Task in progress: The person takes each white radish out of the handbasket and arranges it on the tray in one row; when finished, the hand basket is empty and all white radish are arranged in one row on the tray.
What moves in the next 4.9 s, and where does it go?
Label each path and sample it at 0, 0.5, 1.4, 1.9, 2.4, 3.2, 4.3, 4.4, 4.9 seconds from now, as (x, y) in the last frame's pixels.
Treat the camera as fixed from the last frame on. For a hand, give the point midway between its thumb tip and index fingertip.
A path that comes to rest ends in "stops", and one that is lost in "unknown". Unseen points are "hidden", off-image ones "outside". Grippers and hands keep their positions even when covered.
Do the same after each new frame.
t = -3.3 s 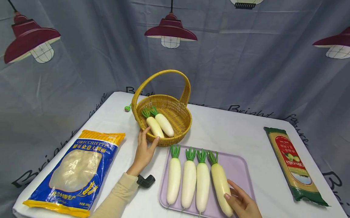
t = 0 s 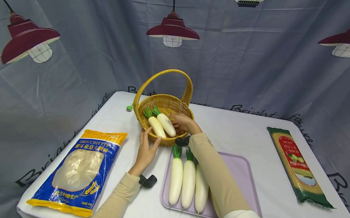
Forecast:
white radish with green top: (165, 124) (165, 123) (165, 124) (165, 123) (165, 118) (213, 135) (230, 192) (230, 192) (231, 185)
right hand: (172, 117) (171, 121) (167, 121) (168, 120) (170, 115) (222, 133) (234, 190) (234, 190) (234, 187)

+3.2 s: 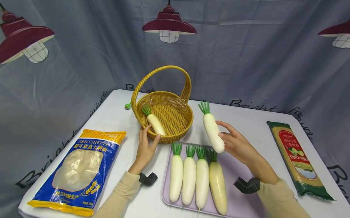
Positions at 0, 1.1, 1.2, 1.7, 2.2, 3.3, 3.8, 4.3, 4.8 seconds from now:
white radish with green top: (212, 131) (232, 188) (232, 188) (231, 181) stops
right hand: (221, 129) (235, 185) (234, 185) (234, 182) (229, 154) (171, 114) (162, 113) (159, 120) (158, 122)

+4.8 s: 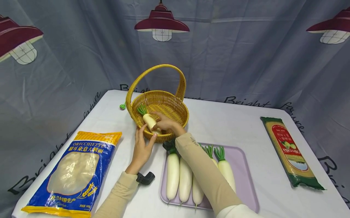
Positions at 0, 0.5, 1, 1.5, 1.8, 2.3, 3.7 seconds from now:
cream-white radish with green top: (151, 123) (151, 123) (151, 123) (151, 123) (150, 122) (153, 115) (241, 176)
right hand: (154, 122) (153, 125) (153, 124) (153, 121) (154, 119) (159, 110) (250, 169)

